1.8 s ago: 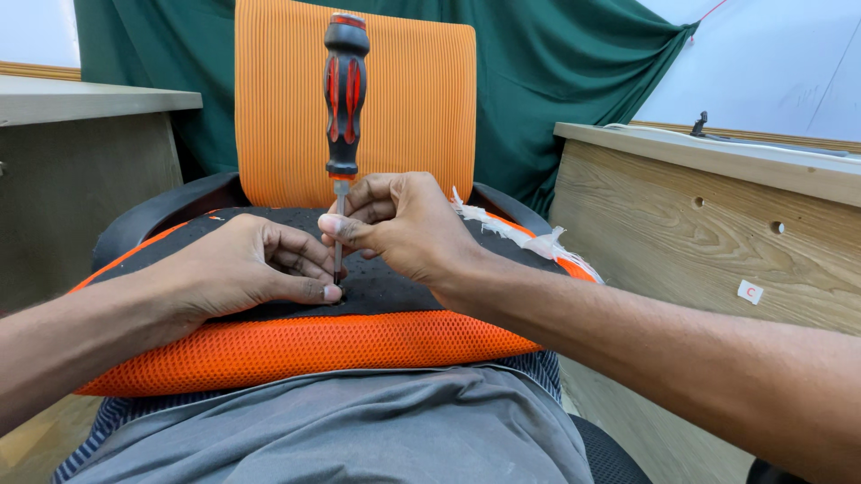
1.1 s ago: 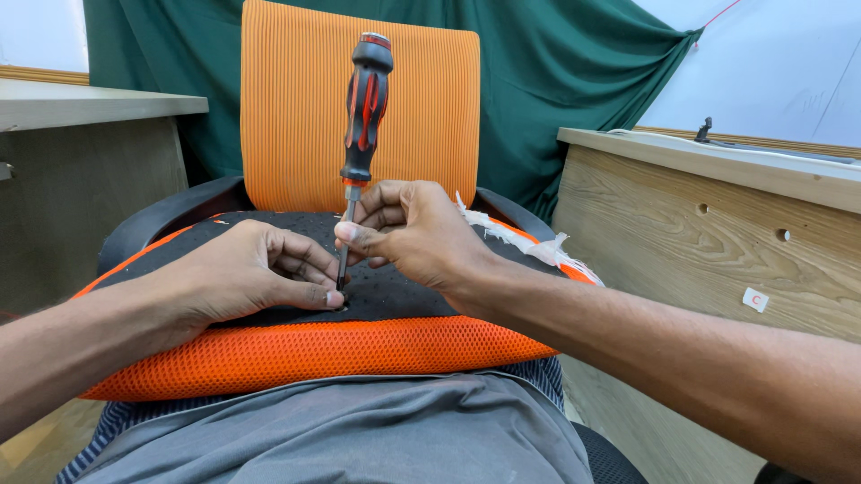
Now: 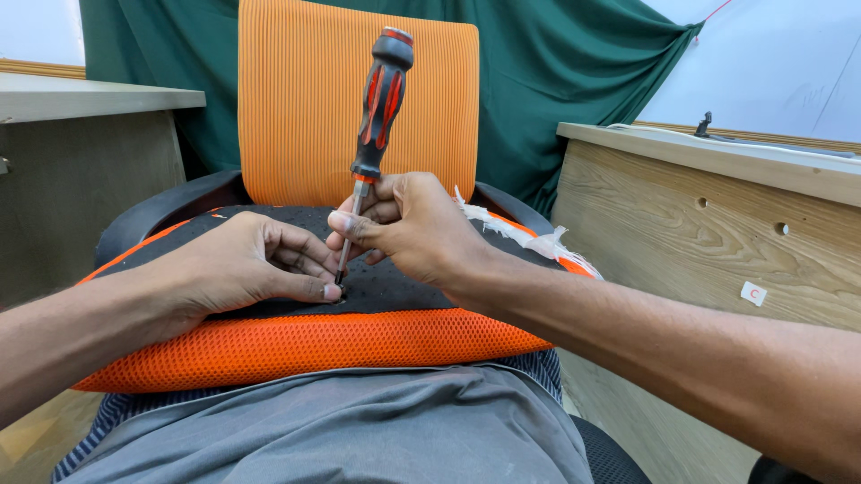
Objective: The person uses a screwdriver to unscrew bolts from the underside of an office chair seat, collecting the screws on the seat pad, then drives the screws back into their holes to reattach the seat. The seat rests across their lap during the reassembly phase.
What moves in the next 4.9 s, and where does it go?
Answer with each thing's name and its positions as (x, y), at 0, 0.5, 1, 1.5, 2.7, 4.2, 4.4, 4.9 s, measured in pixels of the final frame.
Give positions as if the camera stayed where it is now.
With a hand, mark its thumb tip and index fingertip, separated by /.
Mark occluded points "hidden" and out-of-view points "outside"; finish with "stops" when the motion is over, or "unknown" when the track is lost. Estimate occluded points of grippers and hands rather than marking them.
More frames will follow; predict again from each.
right hand: (336, 217)/(339, 227) (348, 225)/(344, 222) (342, 226)/(342, 222) (353, 225)/(344, 216) (343, 221)/(344, 214) (340, 228)/(343, 225) stops

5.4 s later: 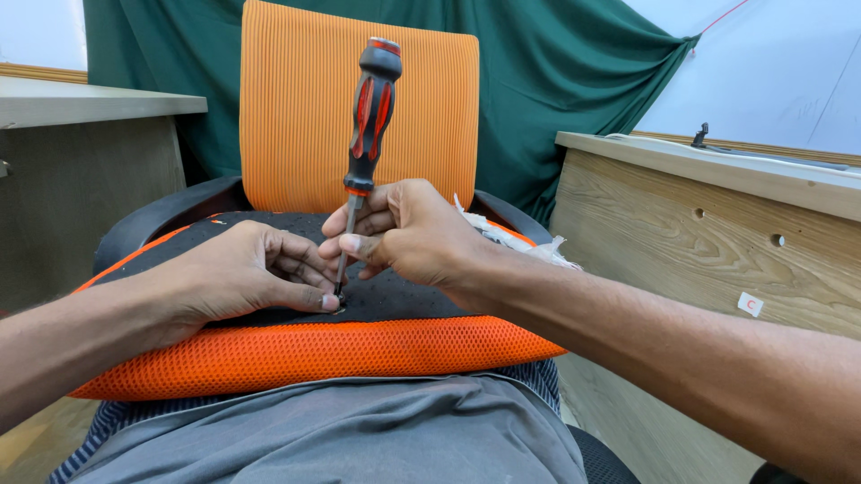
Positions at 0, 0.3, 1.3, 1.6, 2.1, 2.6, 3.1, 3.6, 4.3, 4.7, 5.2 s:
red and black screwdriver: (363, 159) (370, 160) (382, 170) (371, 163) (372, 165) (384, 169) stops
right hand: (339, 241)/(333, 233) (336, 243)/(345, 243) (345, 239)/(343, 229) (340, 242)/(346, 233) (350, 239)/(343, 231) (344, 241)/(349, 231) (337, 238)/(354, 237) (353, 238)/(350, 231) (349, 244)/(349, 231) (343, 242)/(356, 242) (343, 240)/(354, 230)

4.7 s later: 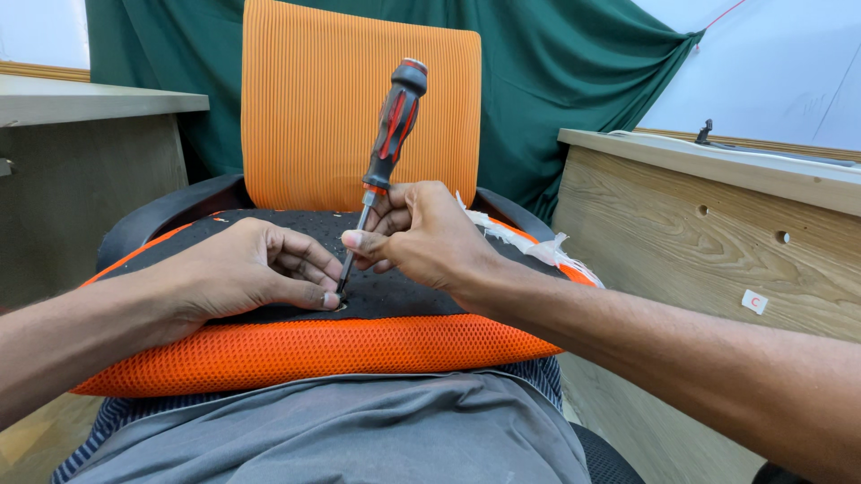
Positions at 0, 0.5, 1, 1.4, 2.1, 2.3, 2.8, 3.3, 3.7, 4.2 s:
right hand: (344, 239)/(357, 238) (344, 237)/(356, 226) (350, 232)/(344, 223) (343, 234)/(362, 231) (342, 231)/(360, 233) (354, 230)/(349, 220) (334, 233)/(361, 234) (342, 230)/(356, 225) stops

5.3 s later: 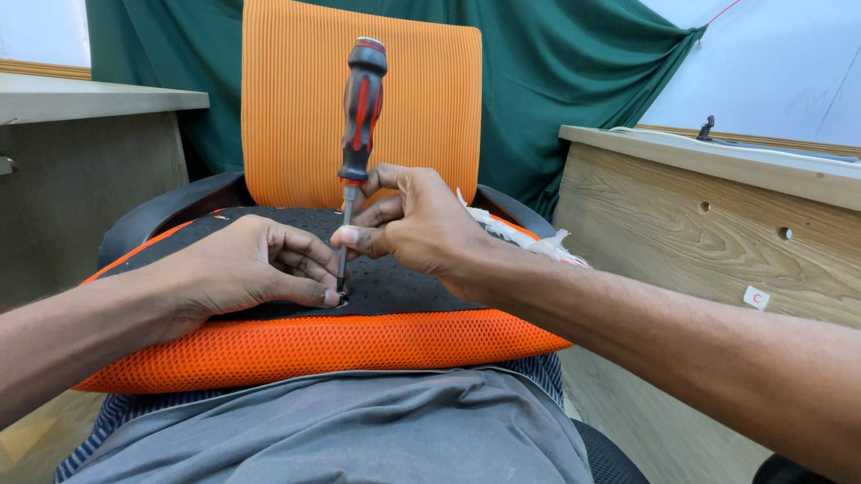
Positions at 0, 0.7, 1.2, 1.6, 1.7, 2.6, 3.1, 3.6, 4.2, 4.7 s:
red and black screwdriver: (357, 155) (366, 160) (350, 153) (354, 155) (350, 152) (364, 160) (374, 163) (378, 165) (376, 166) (371, 165)
right hand: (340, 236)/(344, 213) (334, 238)/(350, 239) (335, 234)/(337, 228) (342, 230)/(331, 225) (336, 229)/(333, 224) (342, 223)/(342, 218) (339, 218)/(347, 222) (336, 231)/(362, 224) (340, 232)/(364, 224) (345, 225)/(361, 212)

